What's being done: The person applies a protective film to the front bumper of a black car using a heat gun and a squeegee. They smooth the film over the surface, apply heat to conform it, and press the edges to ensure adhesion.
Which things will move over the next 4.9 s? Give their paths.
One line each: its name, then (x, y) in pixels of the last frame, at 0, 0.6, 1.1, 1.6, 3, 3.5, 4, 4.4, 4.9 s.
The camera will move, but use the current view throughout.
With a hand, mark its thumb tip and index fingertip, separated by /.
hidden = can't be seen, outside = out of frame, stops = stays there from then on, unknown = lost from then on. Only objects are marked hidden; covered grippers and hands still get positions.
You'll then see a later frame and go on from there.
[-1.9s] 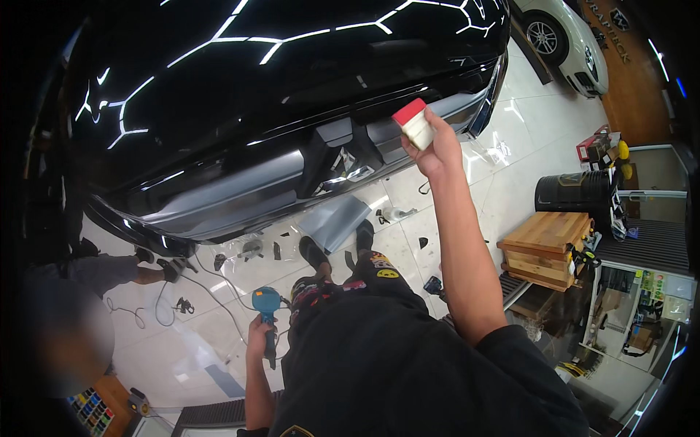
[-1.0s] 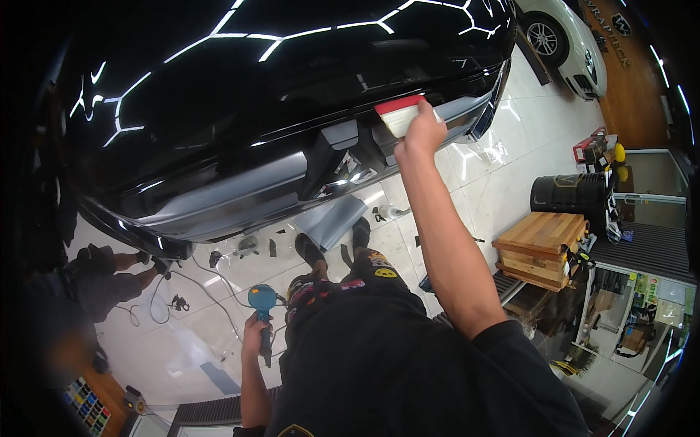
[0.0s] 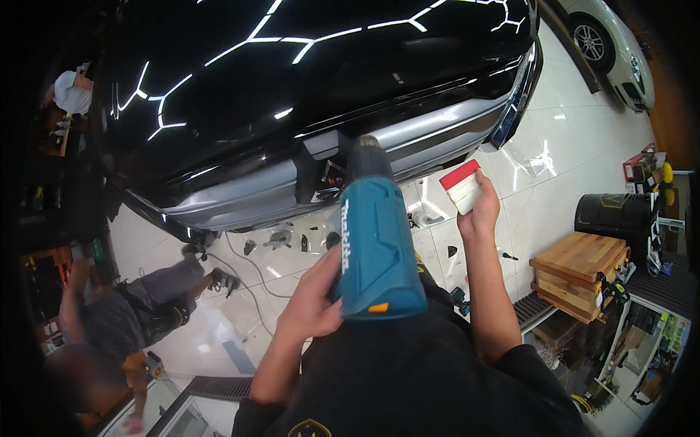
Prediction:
white squeegee with red edge: (463, 186) (461, 191) (460, 197) (463, 199) (473, 194) (455, 190) (435, 185) (398, 131) (390, 127)
teal Makita heat gun: (375, 235) (389, 232) (384, 229) (419, 214) (422, 197) (424, 202) (254, 309) (263, 329) (273, 344)
left hand: (360, 298)/(354, 243) (389, 292)/(375, 251) (382, 279)/(369, 246) (414, 270)/(396, 221) (389, 257)/(388, 195) (387, 264)/(391, 194) (252, 375)/(248, 334) (270, 348)/(270, 344) (276, 355)/(278, 356)
right hand: (479, 172)/(470, 168) (473, 170)/(462, 169) (471, 175)/(459, 175) (472, 179)/(460, 177) (477, 201)/(463, 197) (481, 208)/(467, 203) (452, 164)/(443, 158) (417, 111)/(417, 111) (406, 110)/(408, 111)

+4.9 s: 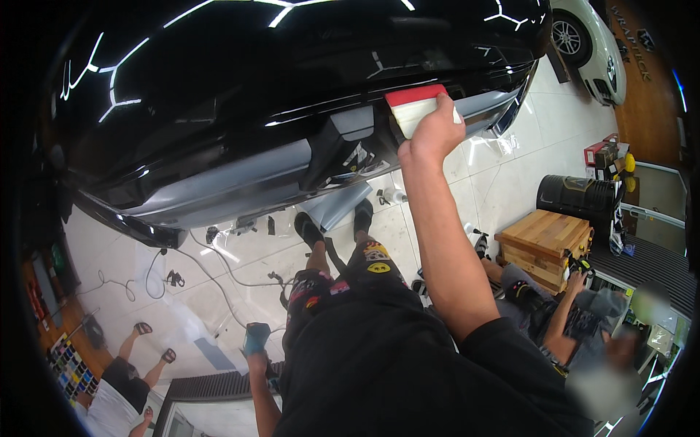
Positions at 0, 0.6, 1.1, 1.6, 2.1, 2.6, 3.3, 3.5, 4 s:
white squeegee with red edge: (418, 109) (456, 179) (434, 123) (423, 112) (442, 166) (412, 137) (373, 122) (378, 121) (395, 160)
teal Makita heat gun: (256, 340) (251, 309) (248, 295) (252, 300) (256, 292) (266, 297) (260, 293) stops
left hand: (261, 350)/(263, 352) (255, 326)/(252, 321) (251, 312)/(249, 309) (255, 315)/(251, 312) (260, 309)/(254, 304) (268, 314)/(266, 311) (262, 310)/(260, 307) (262, 307)/(259, 305) (259, 306)/(256, 301)
right hand: (442, 95)/(438, 95) (488, 157)/(458, 151) (452, 114)/(445, 107) (441, 101)/(436, 97) (460, 155)/(447, 140) (430, 127)/(417, 121) (388, 113)/(384, 116) (391, 109)/(388, 113) (405, 149)/(398, 131)

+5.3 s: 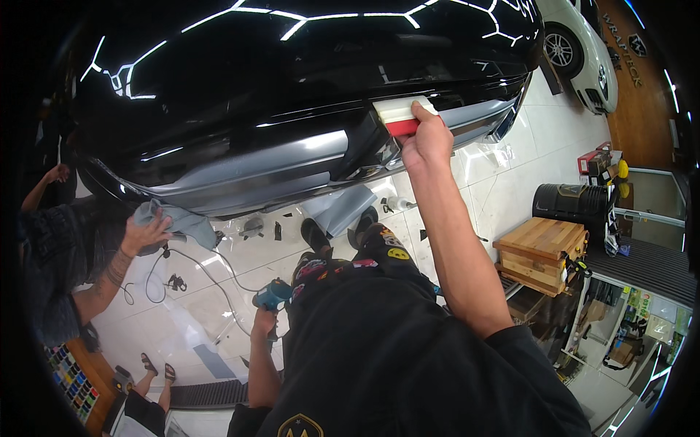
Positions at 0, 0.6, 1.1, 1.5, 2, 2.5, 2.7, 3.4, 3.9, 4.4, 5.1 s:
white squeegee with red edge: (405, 116) (408, 119) (409, 114) (407, 115) (423, 136) (442, 168) (445, 184) (454, 194) (449, 198) (443, 201) (454, 195)
teal Makita heat gun: (273, 296) (274, 297) (276, 298) (273, 296) (275, 290) (310, 302) (399, 223) (445, 208) (466, 199) (436, 207) (471, 199)
left hand: (274, 312)/(272, 308) (276, 313)/(274, 311) (278, 314)/(277, 315) (276, 313)/(274, 309) (277, 310)/(275, 307) (299, 342)/(289, 321) (396, 303)/(377, 248) (428, 269)/(415, 210) (450, 262)/(438, 195) (416, 274)/(411, 213) (447, 263)/(445, 198)
right hand: (417, 102)/(417, 105) (420, 108)/(418, 108) (419, 103)/(419, 102) (416, 103)/(417, 106) (435, 125)/(434, 123) (455, 159)/(446, 154) (455, 175)/(446, 169) (462, 184)/(451, 179) (453, 185)/(443, 182) stops

